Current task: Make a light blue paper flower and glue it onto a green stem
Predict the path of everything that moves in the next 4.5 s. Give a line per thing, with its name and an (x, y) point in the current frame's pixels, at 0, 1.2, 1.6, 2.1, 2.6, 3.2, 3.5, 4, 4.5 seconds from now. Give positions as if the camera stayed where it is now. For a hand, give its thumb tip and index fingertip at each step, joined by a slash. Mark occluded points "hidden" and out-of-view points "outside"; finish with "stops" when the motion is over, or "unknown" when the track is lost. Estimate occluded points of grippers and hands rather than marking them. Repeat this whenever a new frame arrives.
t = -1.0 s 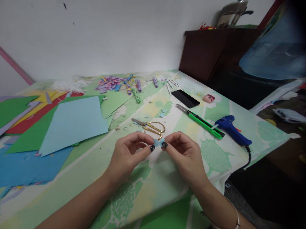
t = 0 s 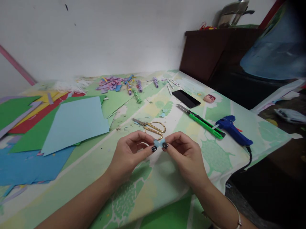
left hand: (157, 147)/(154, 143) (156, 149)/(156, 150) (156, 149)/(157, 151) (155, 147)/(155, 148) (155, 145)/(155, 144) (156, 149)/(154, 150) (155, 148)/(151, 151) (155, 147)/(153, 148) (155, 146)/(155, 148)
right hand: (165, 144)/(167, 144) (166, 150)/(166, 148) (166, 151)/(165, 150) (165, 154)/(161, 152) (166, 152)/(164, 150) (166, 153)/(164, 152) (166, 154)/(163, 154) (165, 153)/(163, 152) (163, 153)/(165, 151)

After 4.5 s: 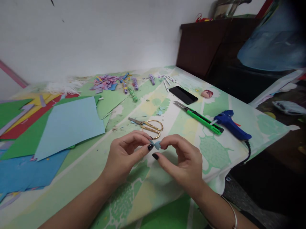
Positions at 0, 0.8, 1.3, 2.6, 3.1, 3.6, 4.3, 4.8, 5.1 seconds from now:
small light blue paper flower: (155, 145) (162, 138) (163, 137) (137, 110) (141, 113) (137, 118) (137, 120) (135, 122) (135, 123)
left hand: (151, 146)/(151, 148) (146, 140)/(145, 138) (136, 131)/(139, 136) (132, 130)/(131, 131) (129, 123)/(127, 127) (130, 126)/(126, 125) (130, 136)/(122, 134) (132, 127)/(130, 126) (132, 127)/(130, 123)
right hand: (159, 153)/(162, 150) (167, 139)/(169, 139) (167, 138)/(168, 137) (141, 111)/(142, 111) (145, 114)/(147, 114) (143, 119)/(143, 117) (141, 120)/(142, 120) (140, 122)/(141, 121) (140, 122)/(141, 123)

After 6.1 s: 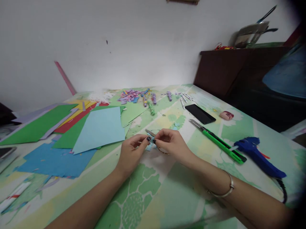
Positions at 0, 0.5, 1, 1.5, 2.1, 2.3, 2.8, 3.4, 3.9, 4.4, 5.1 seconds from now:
small light blue paper flower: (152, 140) (152, 140) (152, 139) (158, 130) (153, 138) (153, 138) (153, 137) (150, 141) (150, 141) (146, 133) (145, 134)
left hand: (151, 139)/(154, 139) (145, 134)/(145, 135) (153, 144)/(153, 143) (124, 125)/(121, 123) (151, 143)/(149, 136) (148, 142)/(141, 140) (147, 141)/(145, 138) (149, 142)/(148, 142) (150, 142)/(149, 140) (144, 136)/(142, 135) (143, 135)/(143, 135)
right hand: (156, 142)/(156, 142) (158, 141)/(157, 141) (157, 140)/(157, 139) (162, 132)/(163, 132) (160, 139)/(157, 143) (160, 140)/(156, 144) (160, 140)/(157, 144) (158, 144)/(153, 146) (157, 144)/(153, 147) (158, 122)/(156, 124) (152, 110)/(155, 109)

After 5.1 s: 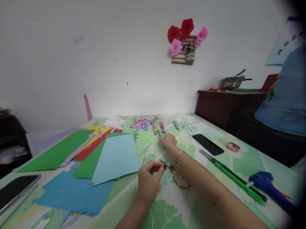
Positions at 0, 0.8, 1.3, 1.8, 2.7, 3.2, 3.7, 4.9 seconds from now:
small light blue paper flower: (166, 165) (157, 139) (166, 127) (162, 130) (162, 131) (167, 138) (175, 144) (186, 156)
green spiral paper stem: (160, 133) (170, 141) (172, 142) (169, 143) (167, 146) (170, 152) (181, 158) (192, 164)
left hand: (165, 166)/(164, 167) (159, 141)/(156, 142) (165, 129)/(162, 130) (162, 131)/(159, 131) (161, 132)/(158, 133) (165, 138)/(164, 140) (171, 145)/(172, 145) (182, 155)/(185, 160)
right hand: (163, 139)/(165, 138) (178, 153)/(178, 155) (177, 155)/(179, 158) (176, 157)/(177, 159) (174, 160)/(176, 160) (173, 166)/(174, 164) (240, 168)/(243, 161) (263, 198)/(257, 188)

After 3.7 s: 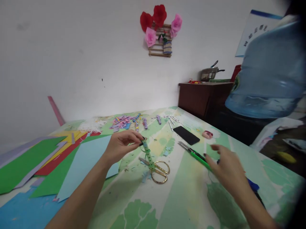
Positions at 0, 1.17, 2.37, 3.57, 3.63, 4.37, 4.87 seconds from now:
small light blue paper flower: (144, 143) (153, 154) (156, 162) (156, 163) (156, 163) (155, 160) (157, 156)
green spiral paper stem: (149, 156) (157, 162) (158, 160) (158, 159) (158, 159) (157, 160) (156, 161)
blue hot glue gun: (253, 187) (231, 172) (189, 178) (187, 179) (187, 179) (200, 187) (244, 166)
left hand: (141, 144)/(140, 145) (150, 154)/(151, 159) (153, 160)/(153, 167) (153, 160)/(152, 167) (153, 160)/(152, 167) (151, 159)/(152, 164) (153, 154)/(153, 157)
right hand: (207, 155)/(211, 148) (222, 180)/(219, 172) (183, 184)/(185, 188) (182, 185)/(185, 190) (182, 185)/(185, 190) (194, 186)/(192, 182) (239, 170)/(248, 171)

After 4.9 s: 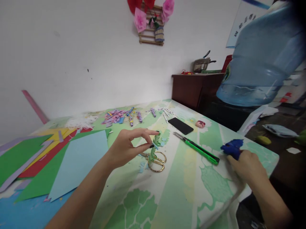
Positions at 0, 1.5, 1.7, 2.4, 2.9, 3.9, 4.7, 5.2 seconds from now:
small light blue paper flower: (154, 146) (156, 149) (156, 148) (155, 149) (156, 149) (159, 139) stops
green spiral paper stem: (153, 150) (160, 147) (160, 148) (159, 150) (159, 150) (157, 157) (157, 161) (156, 162)
blue hot glue gun: (233, 149) (237, 155) stops
left hand: (150, 144)/(150, 147) (151, 145)/(154, 148) (151, 145)/(153, 148) (149, 144)/(152, 148) (150, 144)/(153, 147) (150, 139)/(151, 137) (157, 139)/(154, 138) (157, 143)/(152, 139)
right hand: (229, 153)/(235, 153) (164, 150)/(160, 146) (163, 152)/(160, 147) (162, 154)/(159, 149) (162, 154)/(159, 150) (160, 155)/(157, 150) (160, 156)/(157, 154) (159, 157)/(156, 152)

